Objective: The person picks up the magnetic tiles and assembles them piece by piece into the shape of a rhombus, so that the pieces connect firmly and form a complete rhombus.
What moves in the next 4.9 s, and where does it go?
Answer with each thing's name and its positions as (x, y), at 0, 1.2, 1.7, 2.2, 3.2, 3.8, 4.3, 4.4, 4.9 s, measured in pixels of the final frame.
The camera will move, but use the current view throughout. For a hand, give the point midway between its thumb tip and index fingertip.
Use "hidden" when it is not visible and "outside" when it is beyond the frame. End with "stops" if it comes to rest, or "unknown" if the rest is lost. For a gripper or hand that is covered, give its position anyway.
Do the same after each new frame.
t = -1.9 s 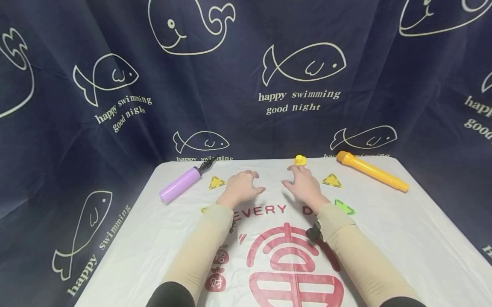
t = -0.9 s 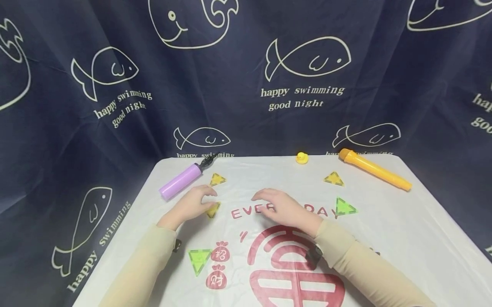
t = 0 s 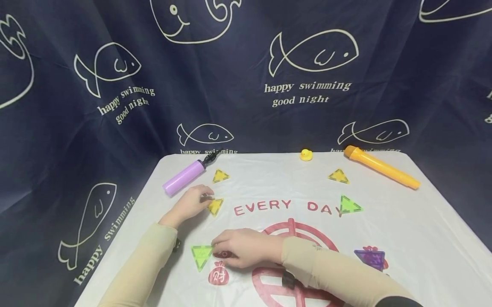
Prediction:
green triangular magnetic tile: (201, 255) (221, 241) (247, 225) (267, 213) (280, 206) (279, 205) (276, 204) (275, 204) (271, 203)
yellow triangular magnetic tile: (215, 206) (215, 206) (215, 206) (217, 206) (216, 206) (231, 201) (246, 196) (249, 196) (259, 195)
left hand: (217, 199) (217, 198) (219, 200) (223, 202) (217, 211) (230, 201) (245, 197) (248, 196) (260, 195)
right hand: (222, 258) (238, 250) (262, 236) (279, 226) (287, 208) (288, 205) (285, 204) (284, 204) (281, 204)

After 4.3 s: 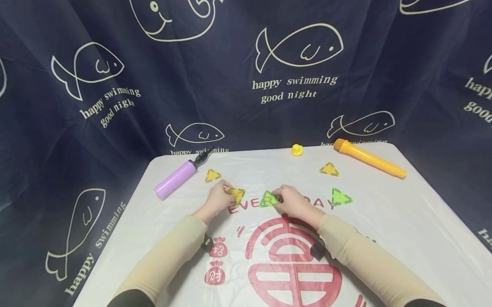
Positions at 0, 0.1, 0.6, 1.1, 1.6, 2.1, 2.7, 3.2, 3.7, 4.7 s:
yellow triangular magnetic tile: (238, 195) (241, 195) (251, 193) (254, 193) (256, 193) (257, 193) (257, 194) (257, 192) (259, 189) (259, 186)
left hand: (238, 195) (241, 194) (252, 192) (255, 193) (259, 195) (261, 196) (238, 192) (216, 175) (215, 172) (223, 184)

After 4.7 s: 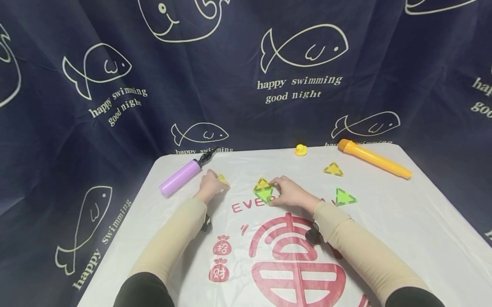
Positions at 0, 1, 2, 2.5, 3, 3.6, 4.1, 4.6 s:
green triangular magnetic tile: (264, 195) (260, 196) (258, 195) (259, 196) (259, 197) (260, 197) (259, 196) (243, 196)
yellow triangular magnetic tile: (263, 185) (261, 186) (261, 186) (260, 187) (261, 192) (261, 192) (259, 192) (241, 191)
yellow triangular magnetic tile: (222, 179) (242, 194) (250, 193) (253, 192) (255, 192) (256, 192) (255, 193) (238, 193)
left hand: (227, 183) (242, 192) (254, 191) (257, 191) (258, 191) (259, 188) (261, 192) (246, 195)
right hand: (274, 194) (272, 195) (272, 196) (271, 196) (272, 196) (272, 196) (282, 195) (308, 191)

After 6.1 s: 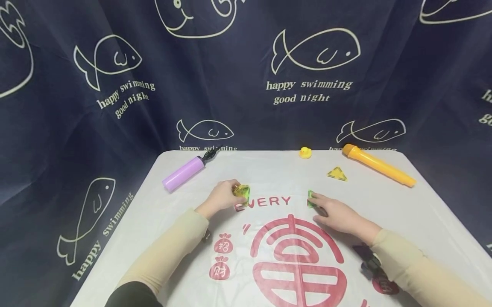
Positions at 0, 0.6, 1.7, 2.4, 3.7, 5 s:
green triangular magnetic tile: (311, 200) (294, 201) stops
purple triangular magnetic tile: (364, 251) (364, 251) (364, 251) (390, 260) (348, 219) (310, 192)
left hand: (248, 194) (249, 196) (275, 223) (306, 219) (301, 221) (302, 221)
right hand: (316, 209) (298, 214) (356, 233) (381, 265) (343, 224) (313, 193)

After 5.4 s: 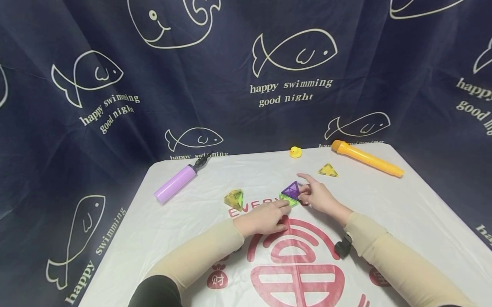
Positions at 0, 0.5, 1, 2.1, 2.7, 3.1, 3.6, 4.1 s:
yellow triangular magnetic tile: (328, 171) (328, 171) (328, 171) (325, 171) (320, 181) (315, 187) (312, 195) (313, 196)
right hand: (304, 187) (301, 194) (301, 196) (324, 178) (320, 189) (317, 199) (315, 208) (317, 197)

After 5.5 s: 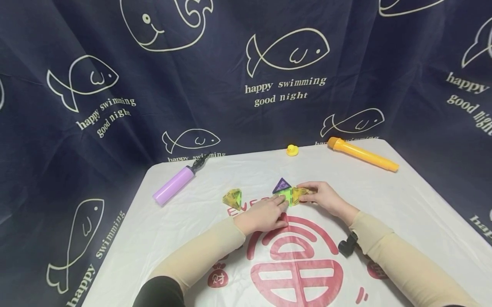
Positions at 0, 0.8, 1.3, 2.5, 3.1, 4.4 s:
green triangular magnetic tile: (238, 200) (238, 200) (238, 200) (238, 200) (236, 200) (261, 196)
yellow triangular magnetic tile: (233, 196) (233, 196) (233, 196) (233, 196) (234, 195) (259, 191)
yellow triangular magnetic tile: (230, 200) (230, 200) (230, 200) (230, 200) (230, 197) (256, 193)
yellow triangular magnetic tile: (298, 195) (294, 194) (291, 193) (290, 192) stops
left hand: (293, 214) (293, 214) (293, 214) (293, 214) (242, 188) (263, 194)
right hand: (304, 193) (298, 187) (294, 186) (291, 188) (291, 191) (290, 192)

